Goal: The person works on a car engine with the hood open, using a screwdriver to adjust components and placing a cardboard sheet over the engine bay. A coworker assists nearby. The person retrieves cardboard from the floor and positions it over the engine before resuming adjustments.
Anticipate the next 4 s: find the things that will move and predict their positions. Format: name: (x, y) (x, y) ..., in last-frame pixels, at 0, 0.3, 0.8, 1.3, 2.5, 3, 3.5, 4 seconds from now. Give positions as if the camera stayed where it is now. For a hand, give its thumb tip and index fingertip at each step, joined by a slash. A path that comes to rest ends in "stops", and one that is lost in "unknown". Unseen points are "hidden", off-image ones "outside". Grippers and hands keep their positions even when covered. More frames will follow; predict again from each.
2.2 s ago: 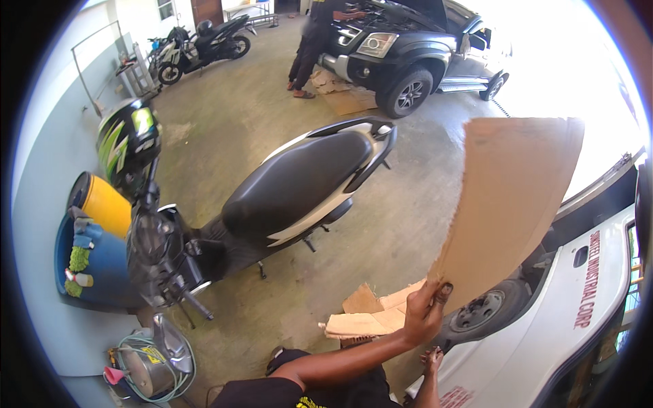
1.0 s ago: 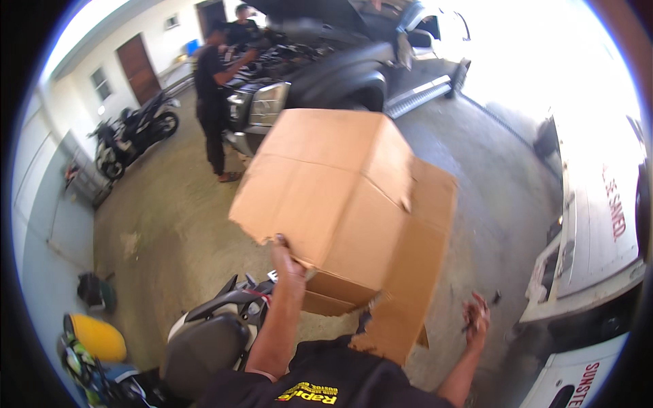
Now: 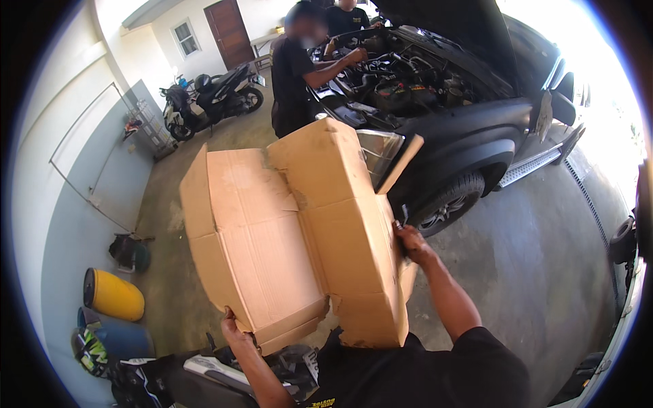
flattened brown cardboard sheet: (304, 240) (311, 196) (322, 141) (353, 148) (382, 153) (378, 145) (363, 135) (362, 137)
small black cleaning brush: (402, 219) (435, 164) (431, 114) (489, 145) hidden hidden (475, 197) (472, 215)
left hand: (224, 304)/(233, 298) (207, 276)/(213, 268) (242, 206)/(247, 203) (278, 184)/(280, 186) (312, 147)/(311, 150) (312, 143)/(313, 144) (308, 138)/(310, 139) (307, 136)/(307, 136)
right hand: (395, 229)/(392, 230) (418, 159)/(423, 168) (423, 116)/(430, 124) (474, 144)/(480, 159) (515, 245)/(516, 262) (492, 223)/(495, 243) (463, 191)/(462, 204) (460, 205)/(462, 222)

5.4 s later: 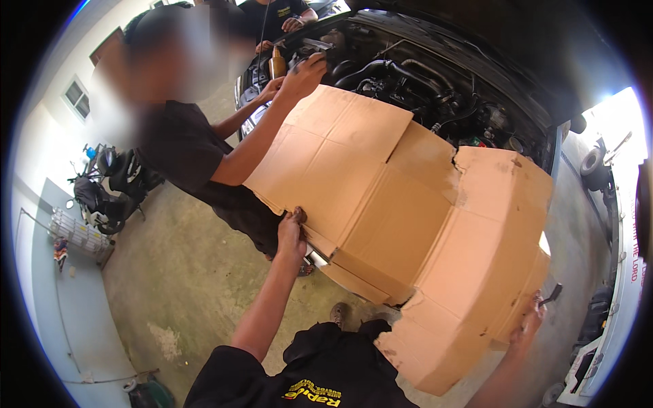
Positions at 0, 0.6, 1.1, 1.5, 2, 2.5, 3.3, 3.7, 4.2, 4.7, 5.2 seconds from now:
flattened brown cardboard sheet: (403, 224) (347, 221) (339, 211) (333, 212) (330, 209) (327, 205) (333, 202) stops
small black cleaning brush: (550, 296) (462, 281) (436, 171) (421, 179) (411, 174) (414, 178) (415, 181) (427, 190) (422, 187) (428, 206) (418, 195)
left hand: (298, 208)/(300, 209) (244, 182)/(245, 185) (236, 180)/(240, 182) (234, 184)/(235, 183) (342, 134)/(348, 123) (342, 131)/(346, 124) (166, 134)/(231, 110) (159, 146)/(204, 139) (392, 122)/(403, 111) (437, 116)/(436, 108) (426, 140)/(432, 134)
right hand: (540, 293)/(532, 292) (460, 284)/(460, 292) (420, 168)/(440, 165) (409, 183)/(429, 179) (408, 180)/(419, 178) (407, 178)/(418, 176) (416, 185)/(430, 183) (422, 189)/(434, 189) (416, 185)/(426, 181) (422, 207)/(433, 196) (420, 189)/(427, 190)

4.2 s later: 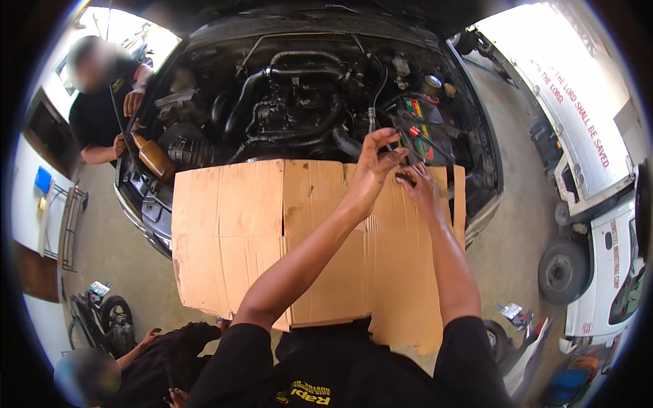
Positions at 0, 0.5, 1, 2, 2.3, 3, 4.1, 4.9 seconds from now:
small black cleaning brush: (405, 177) (415, 187) (409, 187) (402, 114) (367, 102) (354, 108) (360, 120) (317, 117)
left hand: (397, 153)/(388, 130) (382, 105)/(376, 96) (378, 132)/(380, 123) (340, 116)/(344, 111) (307, 106)/(305, 97) (296, 104)/(291, 98) (275, 100)/(279, 97) (257, 108)/(260, 105)
right hand: (399, 179)/(403, 169) (410, 192)/(413, 176) (406, 180)/(410, 177) (392, 121)/(401, 113) (363, 121)/(370, 107) (349, 127)/(356, 108) (369, 134)/(368, 120) (324, 118)/(323, 119)

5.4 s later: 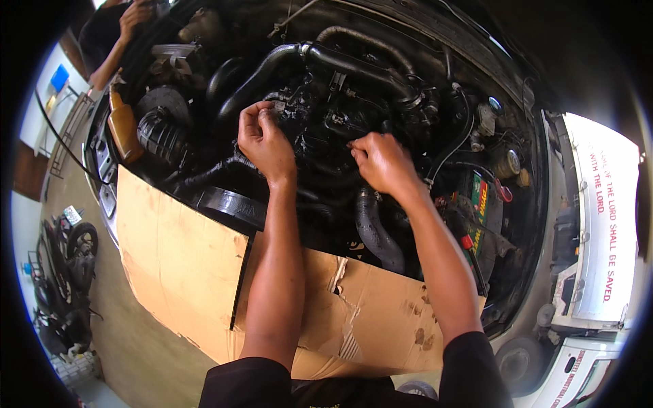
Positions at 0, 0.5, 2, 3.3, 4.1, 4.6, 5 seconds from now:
small black cleaning brush: (350, 146) (330, 165) (309, 157) (312, 154) (317, 165) (314, 152) (324, 168)
left hand: (260, 112)/(268, 107) (254, 111)/(262, 107) (250, 110)/(262, 106) (255, 107)/(266, 103) (252, 108)/(263, 107) (252, 108)/(264, 105) (243, 109)/(255, 104)
right hand: (357, 153)/(354, 149) (345, 180)/(345, 178) (326, 168)/(324, 163) (326, 167)/(328, 166) (332, 175)/(331, 170) (326, 164)/(325, 156) (340, 175)/(339, 169)

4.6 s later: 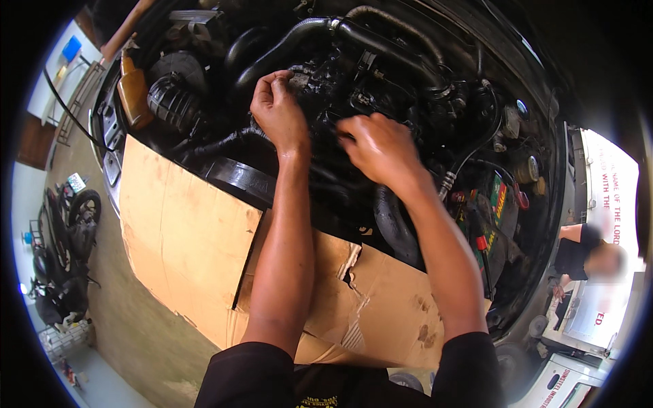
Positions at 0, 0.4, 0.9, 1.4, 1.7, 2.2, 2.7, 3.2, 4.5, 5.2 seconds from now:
small black cleaning brush: (336, 130) (346, 148) (324, 152) (319, 152) (303, 150) (285, 136) (284, 136) (295, 142) (314, 151) (308, 148)
left hand: (274, 77)/(287, 76) (263, 78)/(277, 74) (232, 96)/(242, 86) (221, 104)/(231, 91) (214, 109)/(222, 96) (214, 113)/(223, 98) (210, 115)/(220, 101) (210, 116)/(218, 102) (215, 109)/(225, 96) (220, 106)/(231, 93)
right hand: (348, 143)/(347, 136) (362, 157)/(361, 150) (339, 158)/(339, 155) (333, 158)/(326, 151) (320, 154)/(316, 153) (311, 138)/(307, 136) (310, 144)/(304, 143) (316, 152)/(314, 147) (331, 163)/(327, 159) (328, 163)/(319, 155)

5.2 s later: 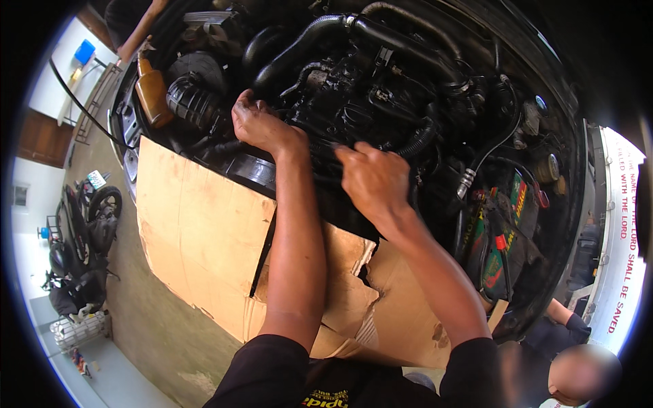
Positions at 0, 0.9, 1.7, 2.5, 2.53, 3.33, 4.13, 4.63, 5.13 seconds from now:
small black cleaning brush: (329, 144) (337, 135) (355, 148) (344, 128) (344, 134) (345, 124) (355, 136) (363, 151) (375, 151)
left hand: (241, 103)/(251, 90) (246, 96)/(257, 85) (247, 92)/(258, 84) (252, 92)/(263, 84) (250, 94)/(262, 85) (258, 84)/(270, 74) (251, 90)/(264, 79) (262, 83)/(276, 74) (255, 83)/(265, 73)
right hand: (349, 159)/(340, 151) (352, 146)/(350, 140) (368, 160)/(359, 152) (361, 152)/(351, 142) (361, 152)/(351, 144) (364, 146)/(358, 138) (371, 140)/(371, 141) (381, 156)/(377, 153) (397, 148)/(393, 144)

